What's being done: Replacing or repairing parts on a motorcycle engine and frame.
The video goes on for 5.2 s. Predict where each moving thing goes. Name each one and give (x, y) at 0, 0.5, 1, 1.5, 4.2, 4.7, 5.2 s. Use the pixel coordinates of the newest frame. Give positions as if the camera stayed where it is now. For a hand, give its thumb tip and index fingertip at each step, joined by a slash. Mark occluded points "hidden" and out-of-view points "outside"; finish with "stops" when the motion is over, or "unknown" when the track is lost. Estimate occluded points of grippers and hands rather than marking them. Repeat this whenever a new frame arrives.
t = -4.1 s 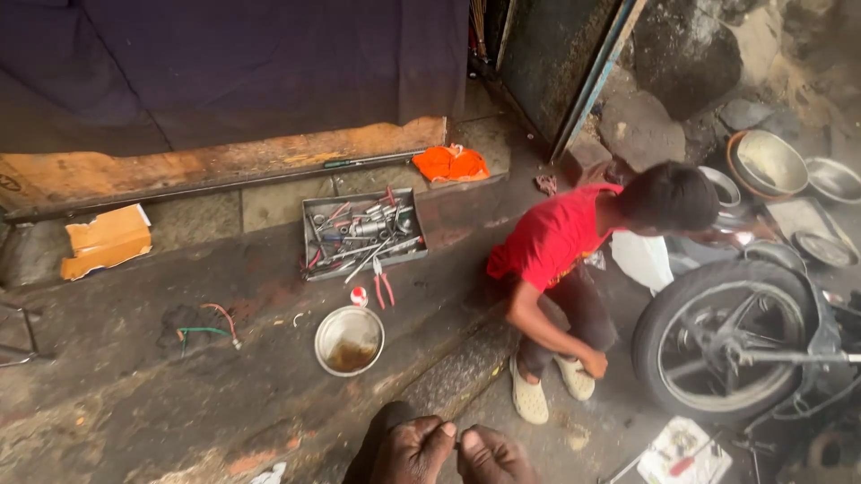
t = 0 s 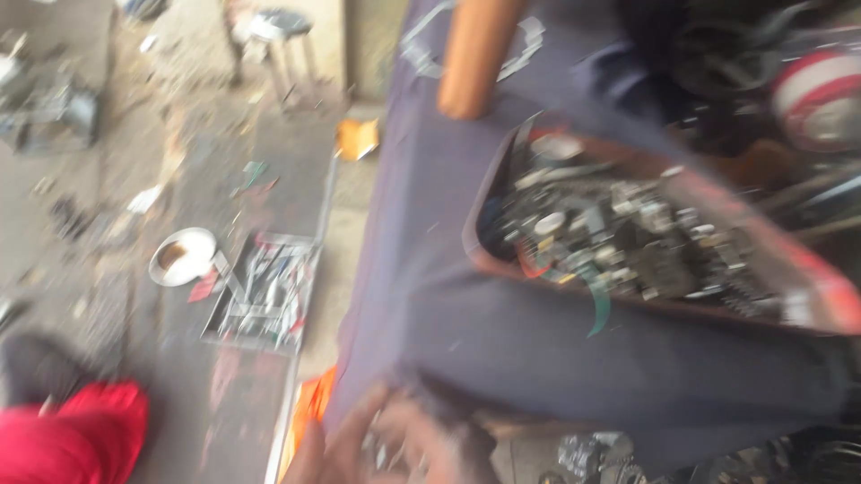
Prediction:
long threaded bolt: hidden (280, 477) (295, 452) (279, 470) hidden hidden hidden
handful of small bolts and nuts: (386, 450) outside hidden hidden hidden hidden hidden
left hand: (298, 462)/(380, 429) (170, 476)/(290, 404) (269, 470)/(290, 442) (249, 468)/outside unknown
right hand: (389, 448)/(382, 427) outside/(295, 462) (310, 461)/(303, 447) (308, 461)/(298, 457) (670, 288)/(633, 245) (659, 211)/(622, 187) (569, 186)/(560, 178)

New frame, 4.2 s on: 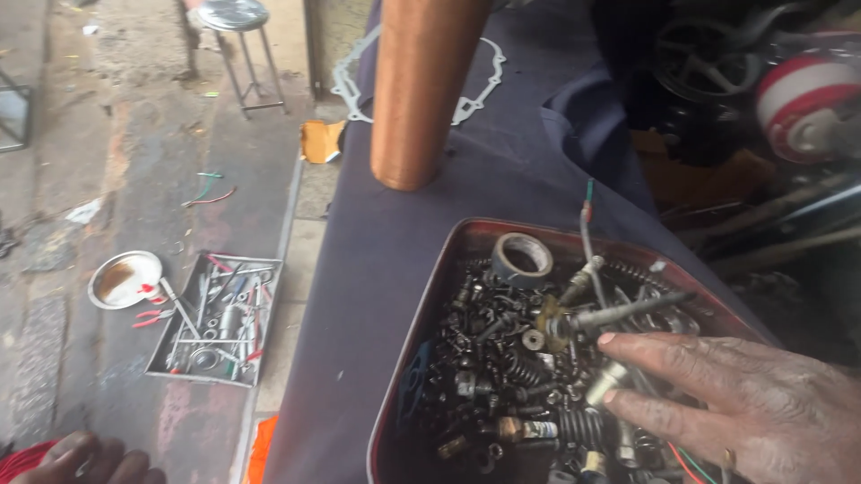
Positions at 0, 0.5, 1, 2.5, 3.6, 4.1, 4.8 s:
long threaded bolt: hidden hidden hidden (430, 431) (347, 345) (310, 351) (314, 370)
right hand: outside/(621, 406) (662, 401)/(609, 353) (536, 369)/(525, 344) (482, 448)/(447, 423) (454, 340)/(422, 269) (570, 470)/(528, 437) (591, 299)/(547, 272)

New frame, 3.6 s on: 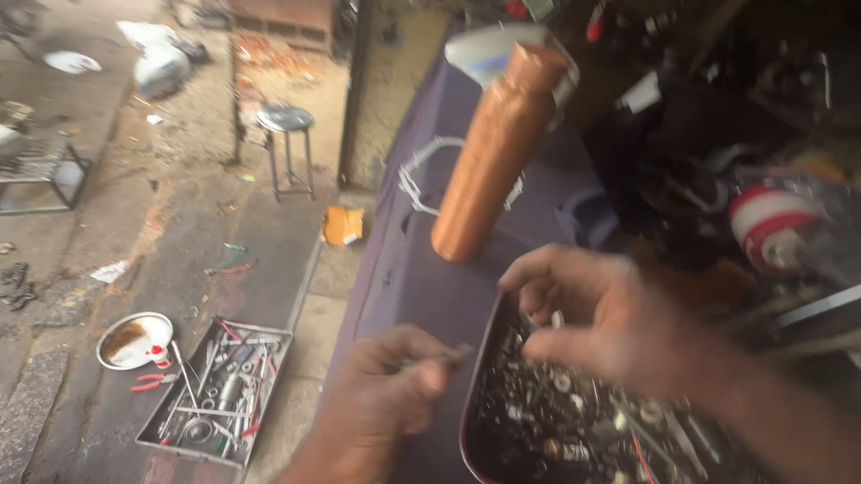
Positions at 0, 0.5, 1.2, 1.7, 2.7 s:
long threaded bolt: (453, 358) (389, 382) (376, 408) (377, 401) (385, 399)
handful of small bolts and nuts: hidden (347, 395) (331, 416) (334, 411) (343, 407)
long steel rod: (633, 349) (633, 349) hidden hidden (622, 313)
left hand: (441, 371)/(439, 372) (380, 398)/(381, 397) (352, 394)/(367, 389) (369, 406)/(366, 396) (379, 411)/(376, 401)
right hand: (532, 356)/(509, 306) (614, 473)/(576, 453) (614, 352)/(577, 331) (611, 368)/(583, 351) outside/(611, 451)

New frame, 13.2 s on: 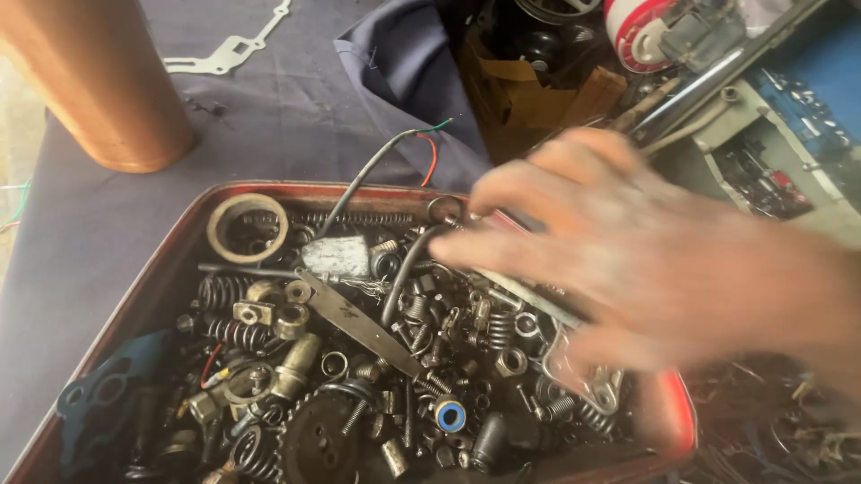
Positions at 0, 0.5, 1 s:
square metal clutch plate: (585, 370) (536, 364) (488, 400)
right hand: (529, 374)/(454, 249) (565, 381)/(417, 325) (519, 451)/(457, 384)

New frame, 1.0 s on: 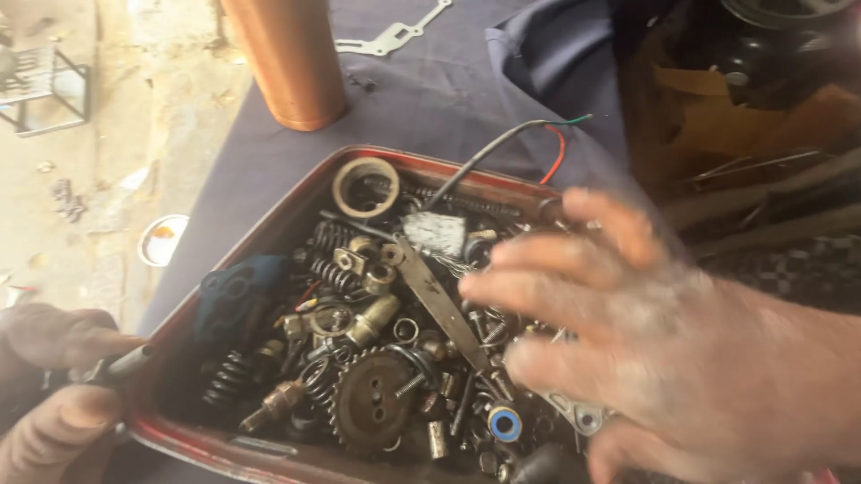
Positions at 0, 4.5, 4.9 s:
small dark nut: hidden (686, 272) (607, 288)
square metal clutch plate: (572, 401) (426, 355) (426, 355)
right hand: (594, 469)/(541, 371) (779, 276)/(687, 233) (622, 300)/(603, 273)

